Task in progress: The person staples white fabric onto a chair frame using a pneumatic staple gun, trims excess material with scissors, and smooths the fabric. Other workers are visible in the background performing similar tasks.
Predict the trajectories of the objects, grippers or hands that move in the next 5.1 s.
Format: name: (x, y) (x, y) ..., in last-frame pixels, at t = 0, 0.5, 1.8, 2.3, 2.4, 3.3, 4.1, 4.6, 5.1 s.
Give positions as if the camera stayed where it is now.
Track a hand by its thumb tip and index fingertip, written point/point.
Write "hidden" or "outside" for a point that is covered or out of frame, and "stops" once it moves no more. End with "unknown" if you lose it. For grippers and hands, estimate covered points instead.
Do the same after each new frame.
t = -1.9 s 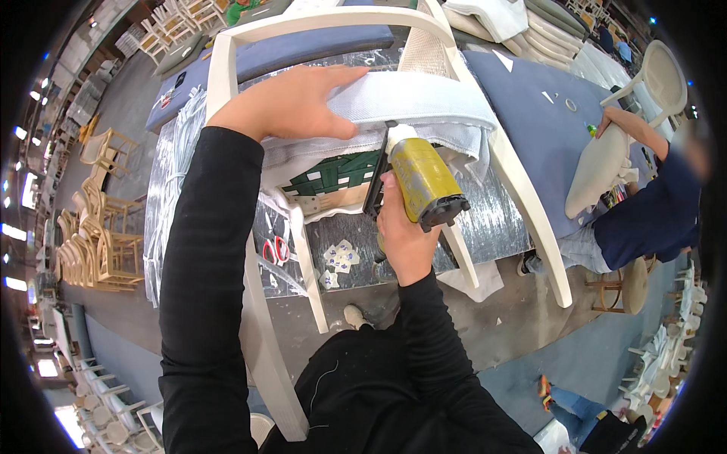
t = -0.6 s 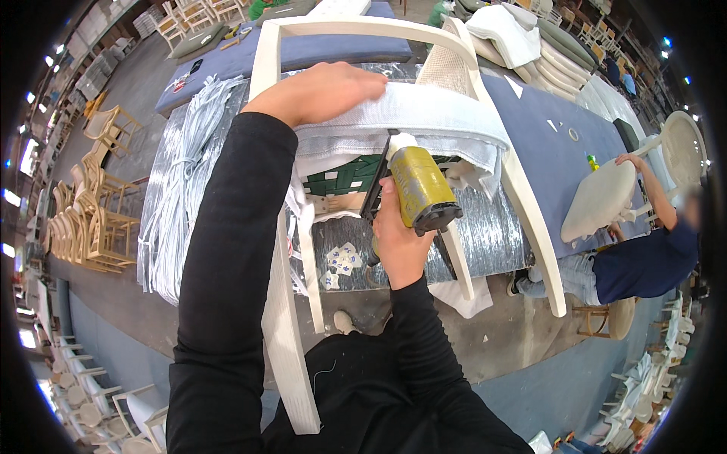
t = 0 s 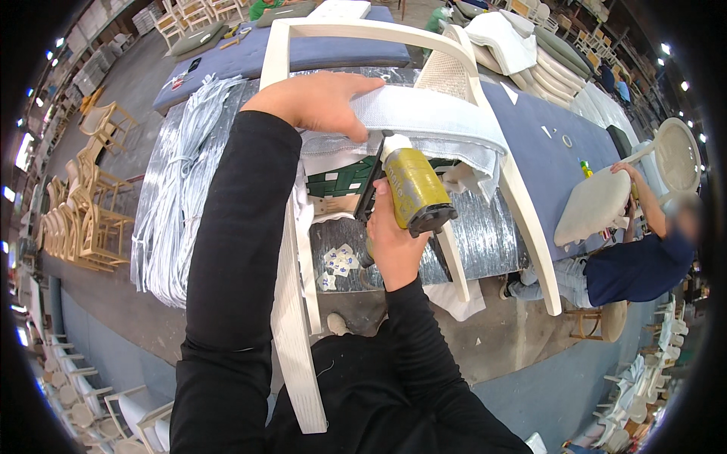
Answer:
yellow pneumatic staple gun: (410, 186) (405, 188) (442, 417) (470, 358) (488, 349) (482, 402) (464, 423) (473, 399) (554, 388)
strip of staples: hidden hidden hidden hidden hidden (509, 170) (504, 163) (479, 220) (563, 349)
left hand: (359, 134)/(375, 82) (357, 135)/(373, 84) (246, 273)/(251, 278) (423, 356)/(422, 346) (467, 354)/(471, 337) (513, 192)/(512, 183) (500, 173)/(498, 173) (480, 229)/(483, 216) (557, 355)/(561, 353)
right hand: (378, 188)/(383, 188) (372, 188)/(378, 185) (430, 420)/(437, 427) (460, 360)/(458, 366) (478, 351)/(482, 345) (485, 396)/(497, 398) (465, 418)/(468, 424) (464, 408)/(472, 405) (546, 392)/(553, 380)

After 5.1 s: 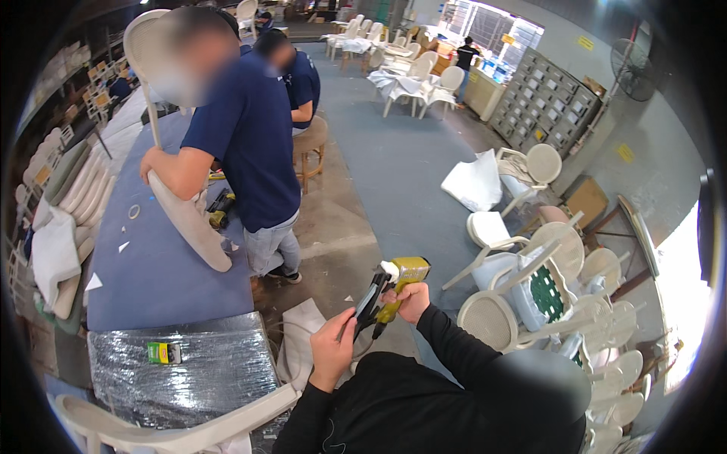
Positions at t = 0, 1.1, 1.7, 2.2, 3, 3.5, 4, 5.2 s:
yellow pneumatic staple gun: (398, 279) (361, 338) outside outside outside hidden hidden outside
left hand: (353, 321)/(350, 310) outside unknown
right hand: (402, 295)/(387, 282) (364, 347)/(359, 341) outside outside outside unknown

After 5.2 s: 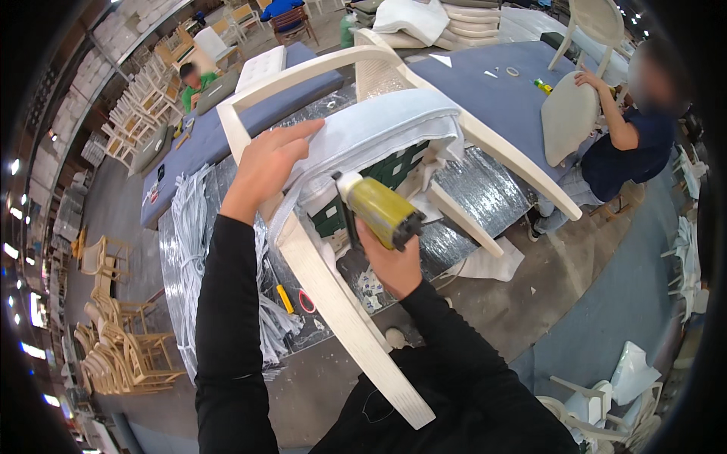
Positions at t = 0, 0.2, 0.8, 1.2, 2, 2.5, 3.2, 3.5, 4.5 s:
yellow pneumatic staple gun: (378, 210) (438, 228) (500, 203) (496, 193) stops
red and white scissors: (307, 301) (307, 301) (307, 301) (307, 301) (318, 286) (302, 321) (309, 304) (329, 273) (308, 235)
white fabric piping strip: (307, 184) (307, 184) (307, 184) (307, 184) (307, 184) (306, 179) (259, 264) (268, 245) (254, 223)
left hand: (300, 151)/(316, 125) (318, 160)/(315, 129) (345, 159)/(329, 132) (224, 280)/(232, 278) (329, 287)/(321, 294) (309, 324)/(317, 316) (356, 296)/(357, 344) (376, 279)/(366, 313) (348, 249)/(335, 294)
right hand: (356, 231)/(360, 215) (433, 244)/(436, 232) (507, 221)/(505, 197) (488, 168)/(470, 176) (523, 161)/(522, 156) (290, 166)/(277, 172) (256, 259)/(257, 262) (238, 253)/(246, 259) (214, 227)/(227, 237)

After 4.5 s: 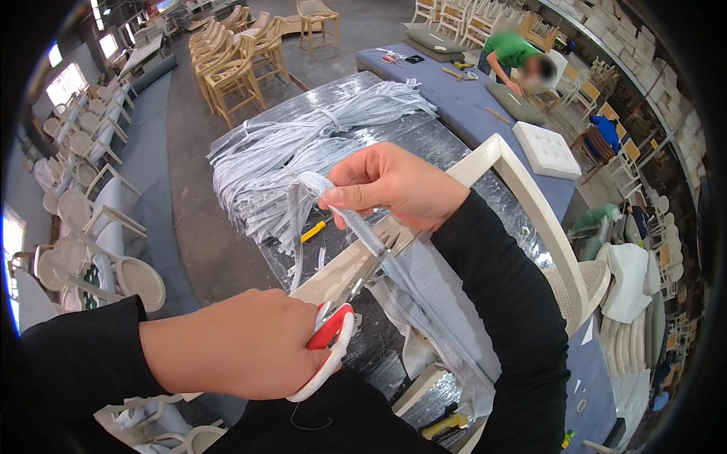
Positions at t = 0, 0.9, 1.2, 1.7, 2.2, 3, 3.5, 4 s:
red and white scissors: (344, 312) (369, 367) (380, 251) (381, 299) (368, 244) (366, 244) (361, 247) (369, 237)
white fabric piping strip: (358, 225) (390, 256) (412, 292) (395, 302) (391, 262) stops
left hand: (331, 365)/(285, 352) (353, 395)/(348, 382) (369, 294)/(351, 267) (378, 318)/(368, 307) (383, 269)/(373, 262) (376, 264)/(367, 260) (379, 264)/(369, 250) (381, 265)/(372, 253)
right hand: (327, 199)/(325, 211) (394, 254)/(397, 237) (392, 271)/(395, 254) (395, 264)/(393, 248) (408, 263)/(404, 249) (403, 274)/(405, 256) (413, 268)/(413, 255) (408, 266)/(409, 253)

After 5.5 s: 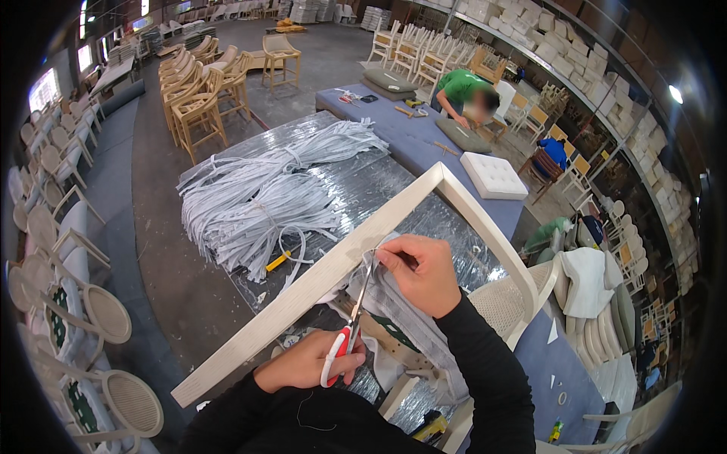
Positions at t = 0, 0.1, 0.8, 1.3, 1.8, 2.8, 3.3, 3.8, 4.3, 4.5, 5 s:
red and white scissors: (350, 329) (353, 325) (358, 322) (381, 246) (379, 248) (387, 251) (383, 261) (338, 322) (321, 324) (322, 323) (316, 330)
white fabric piping strip: (376, 259) (377, 259) (378, 260) (372, 261) (371, 260) (371, 262) (375, 264) (372, 269) stops
left hand: (365, 359)/(360, 361) (367, 357)/(362, 359) (370, 350)/(367, 350) (358, 264)/(349, 254) (354, 261)/(345, 253) (352, 261)/(345, 256) (353, 267)/(344, 259) (345, 352)/(334, 339) (328, 344)/(320, 329) (324, 343)/(321, 332) (306, 318)/(316, 319)
right hand: (382, 255)/(383, 252) (382, 255)/(383, 252) (382, 254)/(381, 253) (380, 254)/(381, 249) (377, 260)/(377, 255) (376, 266)/(375, 265) (379, 270)/(372, 258) (375, 274)/(376, 262) (376, 275)/(374, 266) stops

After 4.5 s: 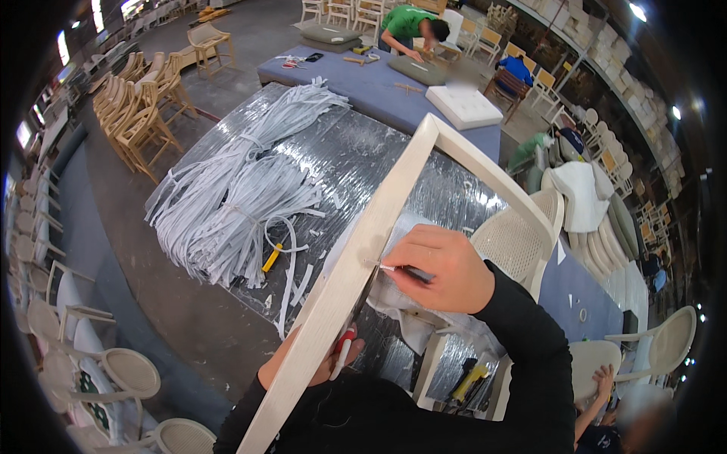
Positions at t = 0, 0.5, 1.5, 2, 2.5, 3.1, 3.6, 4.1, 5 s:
red and white scissors: (349, 334) (344, 339) (288, 326) (280, 307) (280, 307) (280, 307) (280, 307) (280, 307) hidden
white fabric piping strip: (389, 269) (387, 270) (412, 272) (400, 276) (388, 259) (388, 259) (385, 258) (387, 261) (387, 264)
left hand: (356, 347)/(348, 335) (326, 323)/(336, 321) (295, 345)/(284, 338) (301, 254)/(298, 248) (367, 253)/(389, 238) (377, 255)/(378, 245) (381, 249)/(389, 222) (380, 253)/(393, 222) (378, 261)/(379, 248)
right hand: (396, 270)/(390, 264) (397, 272)/(390, 266) (413, 286)/(422, 266) (396, 273)/(404, 267) (391, 267)/(399, 259) (389, 266)/(400, 257) (391, 267)/(398, 256) (393, 268)/(399, 256) (384, 268)/(397, 257)

